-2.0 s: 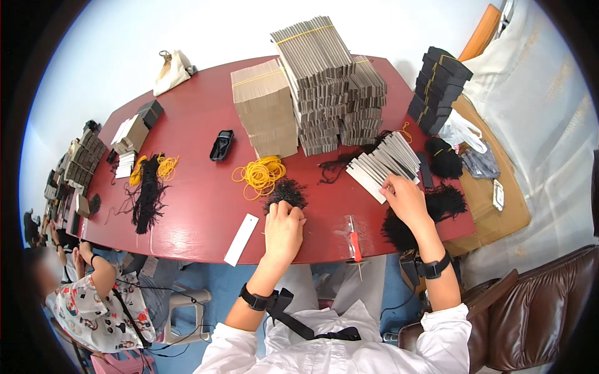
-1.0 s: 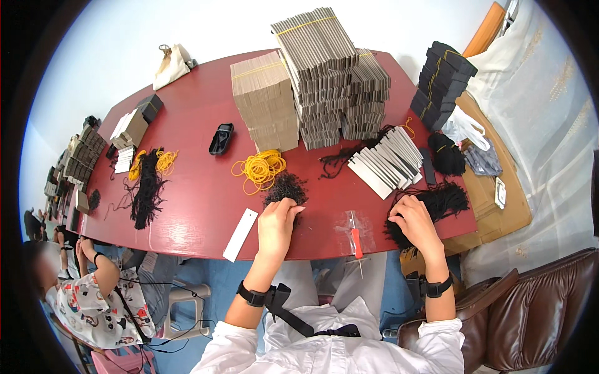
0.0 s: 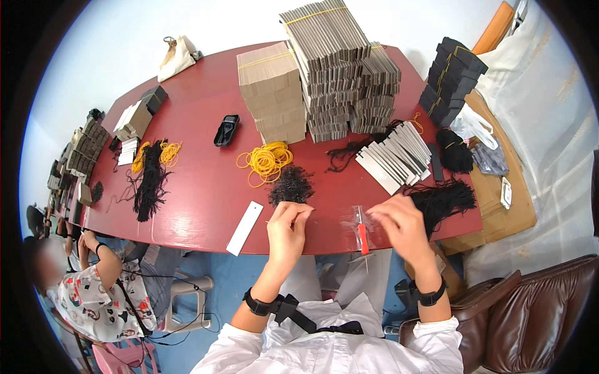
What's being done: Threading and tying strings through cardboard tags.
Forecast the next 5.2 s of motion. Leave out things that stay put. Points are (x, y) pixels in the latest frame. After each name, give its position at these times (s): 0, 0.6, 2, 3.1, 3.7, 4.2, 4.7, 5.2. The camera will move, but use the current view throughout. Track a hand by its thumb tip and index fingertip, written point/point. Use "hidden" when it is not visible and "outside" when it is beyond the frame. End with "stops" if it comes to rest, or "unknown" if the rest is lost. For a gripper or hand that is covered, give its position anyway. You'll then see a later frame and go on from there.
black string: hidden (339, 224) (346, 243) (345, 248) (352, 253) (350, 264) (353, 272) (355, 271)
small black safety pin: (312, 209) (334, 224) (345, 243) hidden hidden hidden hidden hidden
left hand: (305, 212)/(308, 210) (330, 228)/(330, 218) (342, 246)/(342, 240) (336, 250)/(335, 251) (343, 266)/(344, 264) (346, 263)/(346, 260) (352, 271)/(352, 269) (351, 267)/(350, 269)
right hand: (377, 218)/(373, 213) (345, 228)/(344, 217) (350, 241)/(350, 237) (353, 264)/(359, 260) (358, 261)/(356, 248) (354, 268)/(357, 264) (357, 272)/(359, 266) (358, 270)/(360, 268)

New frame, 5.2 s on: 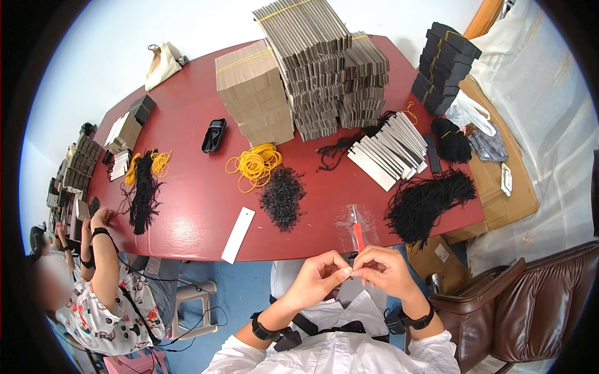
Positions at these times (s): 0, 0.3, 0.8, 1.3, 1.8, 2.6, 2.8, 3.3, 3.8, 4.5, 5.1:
black string: (352, 274) (343, 271) (354, 258) (351, 266) (352, 268) (347, 256) (348, 255) (353, 257) (354, 264) (345, 262) (342, 266)
left hand: (348, 270)/(347, 271) (348, 271)/(350, 270) (345, 257)/(350, 259) (356, 271)/(355, 268) (353, 273)/(354, 273) (353, 262)/(352, 258) (352, 259)/(352, 256) (348, 262)/(348, 255) (350, 264)/(353, 259) (351, 263)/(352, 260) (352, 266)/(356, 264)
right hand: (355, 273)/(357, 271) (358, 270)/(358, 268) (364, 255)/(367, 252) (364, 265)/(364, 262) (360, 268)/(362, 263) (363, 261)/(364, 256) (363, 259)/(363, 255) (360, 262)/(362, 256) (361, 263)/(362, 258) (364, 264)/(364, 257) (355, 275)/(354, 257)

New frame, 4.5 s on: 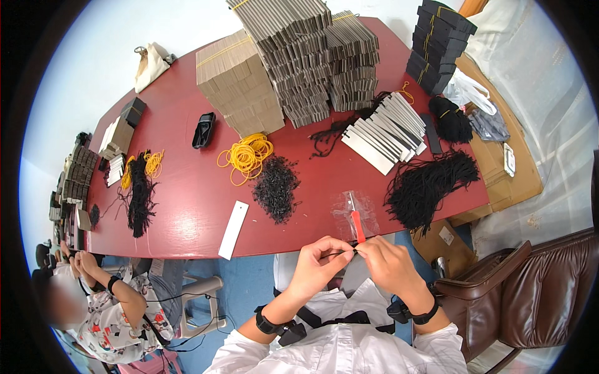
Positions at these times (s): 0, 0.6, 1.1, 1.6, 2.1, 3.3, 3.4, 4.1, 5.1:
black string: (343, 252) (341, 258) (354, 263) (352, 263) (350, 268) (371, 258) (371, 259) (368, 267) (368, 280)
left hand: (350, 254)/(351, 251) (351, 257)/(355, 254) (345, 261)/(346, 250) (332, 266)/(337, 256) (318, 251)/(321, 245) (353, 260)/(352, 253) (351, 258)/(350, 251) (358, 271)/(359, 268) (365, 287)/(364, 283)
right hand: (364, 254)/(362, 247) (354, 266)/(352, 248) (364, 268)/(366, 260) (369, 266)/(369, 261) (378, 275)/(379, 270) (390, 264)/(390, 263) (387, 263)/(387, 263) (376, 269)/(374, 268) (373, 281)/(375, 276)

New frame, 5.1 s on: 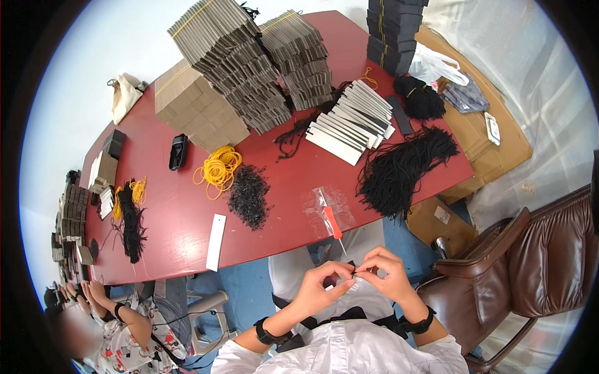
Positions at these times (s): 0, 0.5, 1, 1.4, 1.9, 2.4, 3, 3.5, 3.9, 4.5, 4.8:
black string: (354, 273) (359, 281) (346, 276) (340, 264) (301, 217) (288, 146) hidden hidden hidden hidden hidden
white cardboard tag: (345, 276) (346, 280) (346, 284) (358, 277) (351, 238) (309, 138) (325, 152) stops
white cardboard tag: (216, 242) (216, 242) (216, 242) (216, 242) (216, 242) (216, 242) (217, 233) (221, 236) (246, 235) (325, 266) (334, 265)
black cardboard tag: (401, 115) (401, 115) (401, 115) (401, 115) (401, 115) (401, 115) (401, 112) (401, 110) (414, 144) (366, 256) (362, 251)
left hand: (352, 281)/(350, 277) (356, 289)/(358, 284) (350, 271)/(353, 261) (320, 255)/(321, 249) (270, 201)/(267, 193) (249, 188)/(246, 179) (222, 215)/(215, 210) (228, 241)/(213, 239) (249, 246)/(244, 243) (320, 273)/(318, 267) (327, 273)/(324, 267)
right hand: (360, 274)/(361, 268) (353, 291)/(349, 271) (341, 296)/(339, 273) (350, 288)/(345, 264) (344, 247)/(353, 215) (325, 135)/(330, 122) (400, 121)/(414, 116) (399, 122)/(412, 119) (420, 161)/(423, 158) (377, 260)/(381, 254) (369, 257)/(373, 253)

